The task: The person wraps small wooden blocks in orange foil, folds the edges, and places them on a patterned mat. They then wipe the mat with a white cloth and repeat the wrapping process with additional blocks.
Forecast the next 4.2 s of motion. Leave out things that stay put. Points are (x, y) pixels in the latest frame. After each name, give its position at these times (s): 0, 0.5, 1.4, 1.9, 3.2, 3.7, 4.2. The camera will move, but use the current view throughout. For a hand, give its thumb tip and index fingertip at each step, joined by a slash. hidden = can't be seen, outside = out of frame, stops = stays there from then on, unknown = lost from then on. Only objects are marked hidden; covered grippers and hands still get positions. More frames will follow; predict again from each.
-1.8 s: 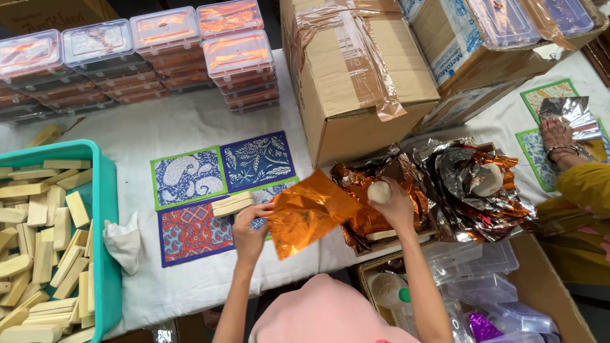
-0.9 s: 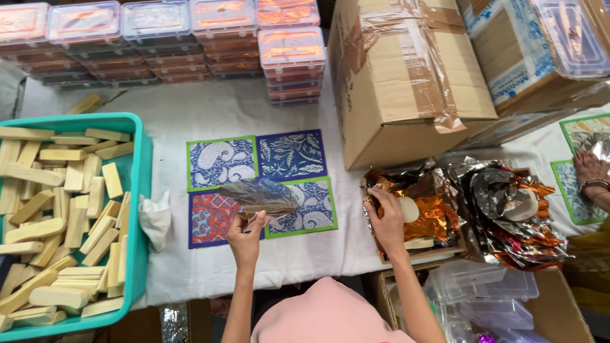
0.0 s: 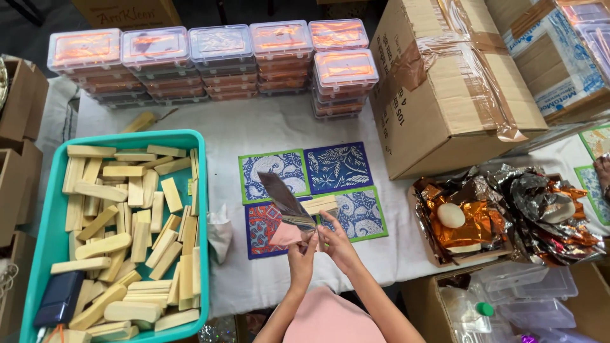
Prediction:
orange and silver foil sheet: (288, 208) (305, 215) (319, 206) (299, 201) (293, 187) (301, 185) (305, 189)
small stack of wooden blocks: (320, 206) (320, 206) (320, 206) (320, 206) (347, 196) (294, 211) (316, 208)
left hand: (315, 237)/(315, 235) (317, 237)/(315, 235) (323, 231)/(324, 223) (301, 218)/(300, 212) (311, 224)/(315, 213) (328, 245)/(323, 224) (319, 244)/(324, 222)
right hand: (321, 227)/(321, 211) (334, 223)/(337, 207) (340, 212)/(338, 201) (335, 218)/(342, 196) (349, 211)/(357, 193) (304, 220)/(298, 199) (324, 219)/(321, 200)

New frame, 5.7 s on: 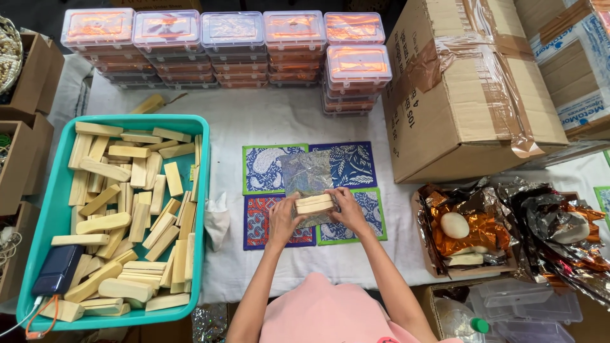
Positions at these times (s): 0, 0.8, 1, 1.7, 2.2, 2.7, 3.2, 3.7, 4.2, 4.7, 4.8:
left hand: (306, 218)/(296, 196) (313, 219)/(307, 206) (309, 221)/(308, 201) (306, 216)/(307, 206) (306, 205)/(304, 203) (314, 217)/(312, 200) (308, 213)/(311, 198) (310, 213)/(311, 198) (302, 210)/(310, 191) (302, 207)/(310, 186) (301, 207)/(309, 186)

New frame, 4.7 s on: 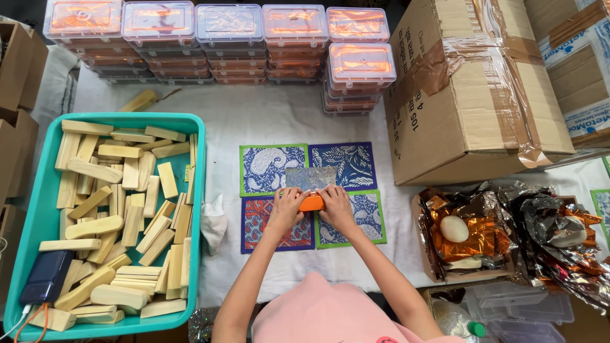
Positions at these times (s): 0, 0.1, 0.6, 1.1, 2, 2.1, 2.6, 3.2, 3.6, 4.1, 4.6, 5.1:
orange and silver foil sheet: (311, 189) (310, 189) (312, 191) (312, 207) (310, 209) (311, 208) (312, 208) (312, 206) (309, 204) (310, 205) (310, 203) (310, 199)
left hand: (300, 212)/(308, 191) (300, 212)/(307, 190) (302, 212)/(302, 192) (307, 232)/(305, 212) (310, 233)/(300, 212) (314, 233)/(309, 212) (313, 230)/(307, 210) (311, 225)/(303, 201) (301, 220)/(299, 197) (302, 221)/(298, 203) (302, 215)/(289, 197) (299, 203)/(287, 200)
right hand: (323, 210)/(317, 188) (322, 208)/(316, 188) (323, 212)/(318, 183) (329, 228)/(322, 206) (324, 229)/(320, 204) (324, 229)/(321, 205) (324, 231)/(323, 201) (328, 218)/(321, 198) (329, 214)/(321, 195) (323, 217)/(325, 196) (322, 217)/(324, 194) (320, 206)/(329, 189)

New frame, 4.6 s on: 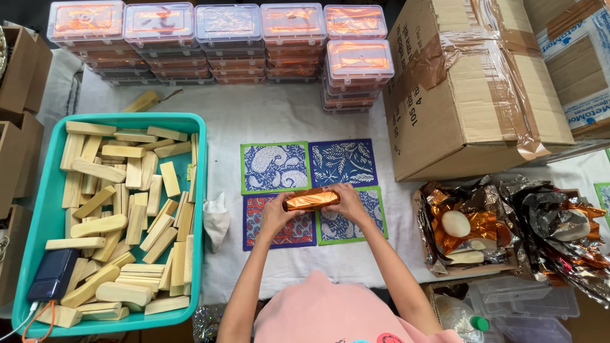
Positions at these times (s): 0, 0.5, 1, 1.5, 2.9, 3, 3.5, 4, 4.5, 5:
orange and silver foil sheet: (312, 200) (312, 196) (311, 194) (316, 189) (317, 209) (316, 211) (307, 211) (313, 215) (323, 231) (326, 233)
left hand: (304, 212)/(292, 194) (301, 200)/(289, 197) (295, 193)/(278, 188) (310, 203)/(305, 188) (319, 216)/(320, 210) (317, 214)/(317, 210) (305, 211)/(310, 209) (299, 218)/(285, 202) (300, 229)/(308, 215) (302, 239)/(310, 220)
right hand: (324, 214)/(326, 192) (322, 203)/(331, 186) (320, 200)/(330, 185) (324, 193)/(336, 178) (328, 208)/(326, 205) (327, 209)/(325, 207) (313, 215)/(315, 206) (321, 215)/(320, 209) (329, 221)/(326, 221) (331, 222)/(325, 224)

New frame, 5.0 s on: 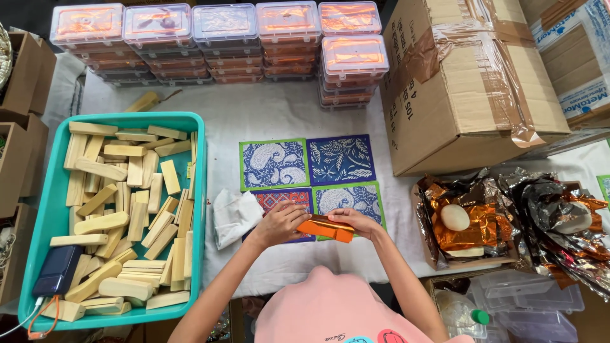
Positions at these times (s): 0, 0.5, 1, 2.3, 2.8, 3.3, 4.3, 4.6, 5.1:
orange and silver foil sheet: (324, 228) (310, 209) (303, 207) (249, 155) (239, 148) (243, 145) (247, 148) stops
white cloth: (236, 216) (236, 216) (236, 216) (236, 216) (236, 216) (236, 216) (283, 195) (321, 209) (325, 204)
left hand: (300, 233)/(308, 215) (296, 222)/(291, 211) (291, 216)/(292, 216) (240, 164)/(242, 165) (232, 158)/(233, 160) (227, 157)/(223, 159) (278, 207)/(274, 204) (312, 201)/(312, 197) (313, 205)/(305, 192)
right hand: (329, 217)/(323, 219) (338, 196)/(325, 199) (323, 199)/(319, 198) (267, 144)/(267, 148) (254, 137)/(258, 140) (262, 133)/(270, 128) (334, 217)/(335, 209) (331, 203)/(328, 198) (339, 201)/(347, 177)

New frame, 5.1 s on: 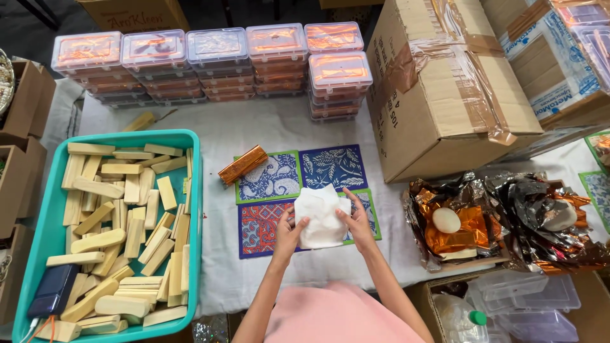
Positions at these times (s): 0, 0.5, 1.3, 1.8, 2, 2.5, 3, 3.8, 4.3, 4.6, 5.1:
white cloth: (321, 217) (324, 208) (293, 211) (287, 197) (291, 221) (280, 219) (279, 212) (318, 212) stops
left hand: (309, 218)/(301, 206) (326, 240)/(327, 215) (309, 191)/(314, 189) (306, 229)/(308, 220) (305, 245)/(310, 240) (261, 223)/(254, 217) (291, 222)/(286, 223) (304, 213)/(303, 211) (315, 227)/(303, 202) (314, 225)/(306, 220) (331, 236)/(327, 222)
right hand: (334, 213)/(342, 189) (334, 211)/(339, 192) (311, 205)/(308, 186) (325, 227)/(325, 225) (327, 244)/(325, 239) (306, 226)/(304, 218) (329, 225)/(326, 221) (323, 210)/(331, 187) (324, 214)/(325, 188) (331, 202)/(341, 178) (334, 204)/(320, 201)

